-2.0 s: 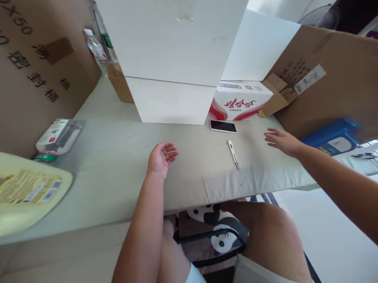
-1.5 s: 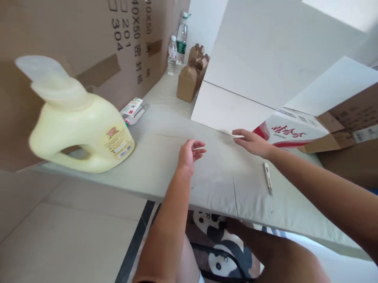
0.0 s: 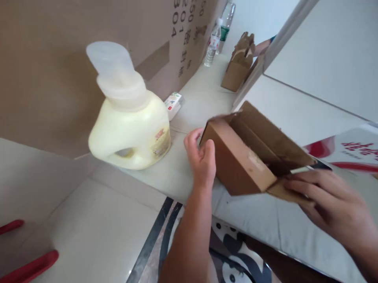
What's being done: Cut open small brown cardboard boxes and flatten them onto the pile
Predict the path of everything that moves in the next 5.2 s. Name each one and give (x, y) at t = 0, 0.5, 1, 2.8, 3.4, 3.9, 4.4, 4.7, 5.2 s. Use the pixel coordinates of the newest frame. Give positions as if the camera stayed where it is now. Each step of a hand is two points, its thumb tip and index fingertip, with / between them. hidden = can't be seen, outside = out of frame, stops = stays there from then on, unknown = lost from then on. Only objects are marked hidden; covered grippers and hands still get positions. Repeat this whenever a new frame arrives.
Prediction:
small brown cardboard box: (251, 153) (337, 218) (332, 196) (322, 200) (335, 188) (338, 205) (332, 208) (341, 217) (335, 218)
left hand: (210, 141)/(204, 131) (335, 182)/(322, 185) unknown
right hand: (291, 189)/(279, 186) outside outside outside/(349, 207) outside/(373, 211) outside/(372, 219) outside outside/(372, 230) (330, 212)/(330, 213)

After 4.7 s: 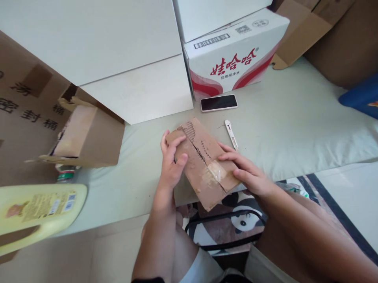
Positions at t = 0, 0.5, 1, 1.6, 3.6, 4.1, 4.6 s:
small brown cardboard box: (202, 163) (205, 164) (206, 162) (200, 160) (191, 141) (192, 139) (200, 136)
white utility knife: (232, 134) (231, 134) (281, 170) (242, 210) (235, 142) stops
left hand: (185, 152)/(180, 137) (186, 153)/(182, 142) (187, 152)/(184, 142) (187, 152)/(186, 142) unknown
right hand: (233, 168)/(219, 159) (233, 146)/(234, 146) (246, 158)/(253, 161) (214, 173)/(213, 177) (224, 160)/(220, 143) (224, 158)/(221, 151) (228, 156)/(224, 143)

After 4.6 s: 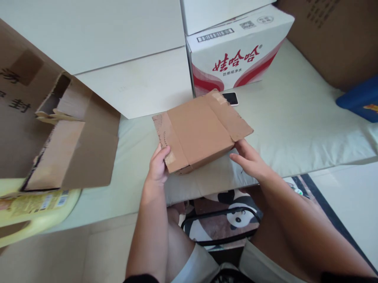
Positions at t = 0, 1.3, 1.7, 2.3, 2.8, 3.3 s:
small brown cardboard box: (201, 132) (198, 156) (191, 140) (327, 132) (282, 7) hidden
right hand: (228, 154)/(224, 140) (249, 142)/(242, 144) (243, 136)/(245, 133) (351, 176)/(371, 174) (285, 91)/(291, 87) (116, 178)/(108, 169)

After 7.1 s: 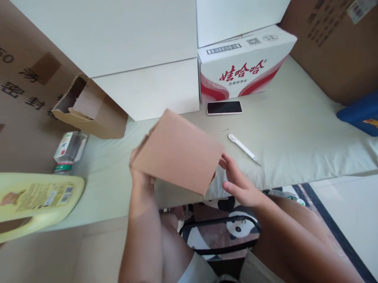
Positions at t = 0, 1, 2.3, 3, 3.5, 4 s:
small brown cardboard box: (178, 152) (200, 162) (199, 160) (201, 159) (186, 155) (193, 143)
white utility knife: (243, 148) (243, 148) (255, 192) (283, 207) (240, 147) (247, 149)
left hand: (142, 144)/(152, 141) (182, 155)/(180, 142) (182, 155)/(182, 142) (180, 154)/(180, 141) (161, 150)/(163, 138) unknown
right hand: (221, 186)/(216, 151) (233, 165)/(224, 161) (225, 184)/(222, 185) (293, 199)/(288, 218) (232, 158)/(229, 154) (222, 171)/(224, 142)

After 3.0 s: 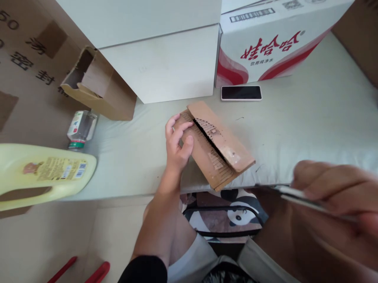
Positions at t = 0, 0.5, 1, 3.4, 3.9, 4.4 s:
small brown cardboard box: (214, 145) (195, 141) (205, 127) (205, 133) (290, 139) (326, 36)
white utility knife: (310, 202) (257, 137) (266, 146) stops
left hand: (192, 138)/(191, 125) (171, 132)/(173, 121) unknown
right hand: (338, 194)/(323, 214) (245, 147)/(241, 143) (235, 159)/(239, 129) (261, 137)/(258, 136) (340, 181)/(335, 180) outside

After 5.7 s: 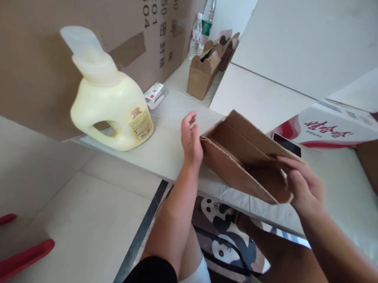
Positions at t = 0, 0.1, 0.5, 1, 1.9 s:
small brown cardboard box: (248, 160) (251, 163) (269, 171) (261, 173) (254, 150)
left hand: (195, 123)/(198, 118) (211, 125)/(217, 121) (267, 142)/(261, 128) (282, 132)/(263, 142) (244, 129)/(243, 131)
right hand: (284, 165)/(272, 158) (295, 184)/(282, 174) (336, 194)/(302, 194) (322, 198)/(315, 193) (315, 198)/(291, 179)

